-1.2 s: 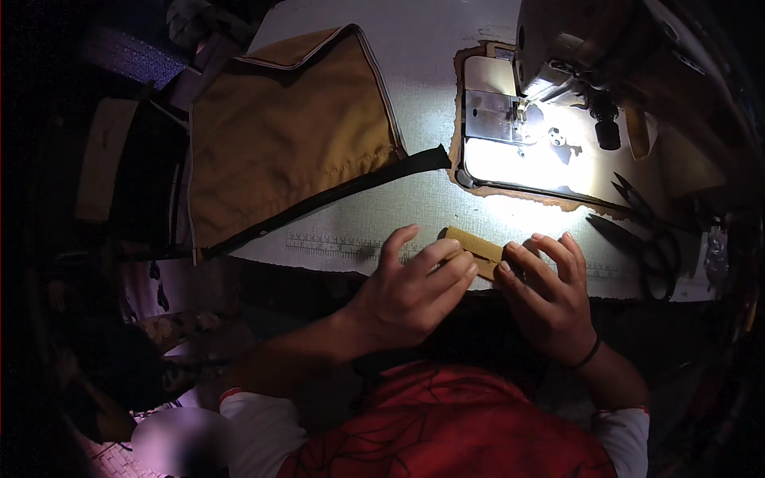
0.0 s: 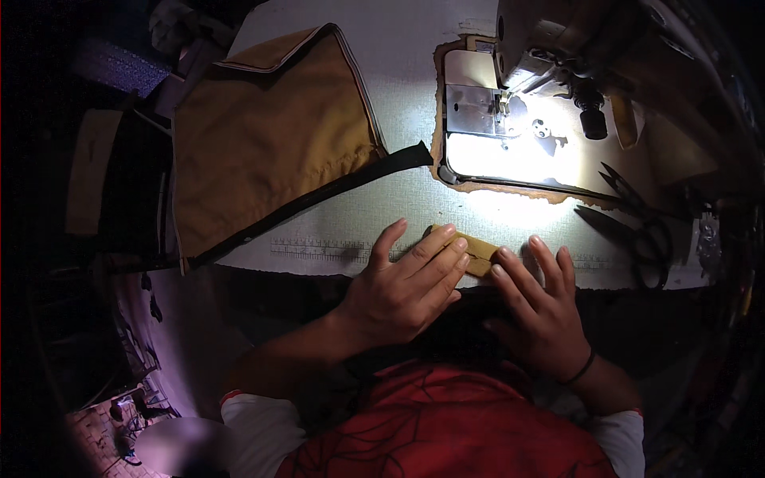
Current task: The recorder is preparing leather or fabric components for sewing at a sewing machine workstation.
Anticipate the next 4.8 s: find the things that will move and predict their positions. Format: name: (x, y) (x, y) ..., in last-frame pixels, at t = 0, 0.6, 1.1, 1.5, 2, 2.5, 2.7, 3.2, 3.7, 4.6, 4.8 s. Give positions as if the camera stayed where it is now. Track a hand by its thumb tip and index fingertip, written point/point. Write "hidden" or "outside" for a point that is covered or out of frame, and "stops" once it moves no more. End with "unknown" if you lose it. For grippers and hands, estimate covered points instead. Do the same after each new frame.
small folded tan fabric strip: (466, 251) (468, 274) (467, 271) (502, 255) (497, 231) (500, 236) (496, 241) (495, 242) (496, 235) stops
left hand: (451, 294)/(460, 261) (440, 299)/(458, 279) (438, 302)/(448, 285) (474, 299)/(479, 287) (475, 287)/(493, 268) (471, 302)/(495, 280) (471, 308)/(493, 286) (478, 293)/(497, 269) (485, 282)/(495, 267) (484, 276)/(487, 266) (488, 274)/(489, 262)
right hand: (494, 323)/(498, 272) (503, 297)/(497, 281) (507, 299)/(509, 259) (492, 306)/(491, 283) (503, 286)/(499, 272) (511, 303)/(501, 283) (510, 304)/(502, 285) (507, 299)/(505, 288) (504, 290)/(506, 278) stops

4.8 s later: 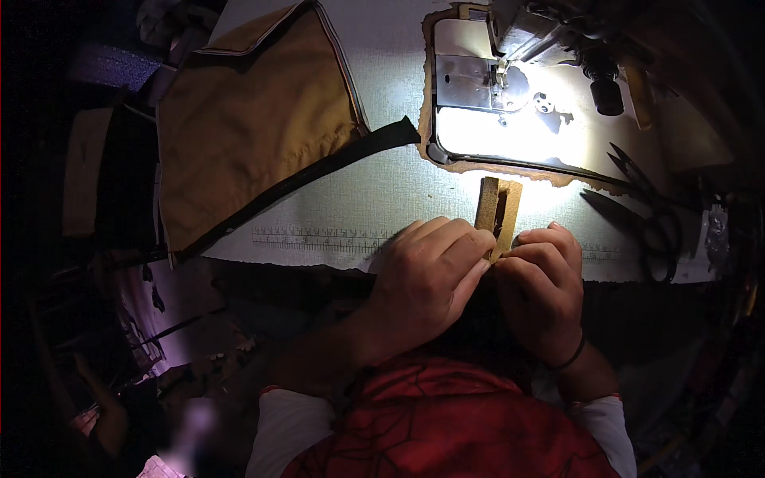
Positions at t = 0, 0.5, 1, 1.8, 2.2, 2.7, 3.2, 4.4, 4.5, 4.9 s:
small folded tan fabric strip: (497, 217) (497, 217) (498, 218) (497, 218) (497, 218) (497, 216) (495, 223) (491, 232) (495, 238) (494, 296)
left hand: (484, 262)/(486, 249) (477, 270)/(495, 250) (465, 296)/(481, 268) (468, 300)/(485, 265) (466, 302)/(486, 265) (466, 300)/(487, 259) (465, 301)/(489, 267) (475, 274)/(486, 260) (481, 278)/(491, 261) (482, 319)/(486, 304)
right hand: (501, 278)/(504, 265) (501, 274)/(507, 262) (502, 272)/(507, 263) (505, 266)/(512, 261) (509, 268)/(513, 258) (505, 291)/(503, 265) (505, 295)/(502, 275) (508, 285)/(502, 276) (508, 287)/(501, 279) (494, 315)/(495, 315)

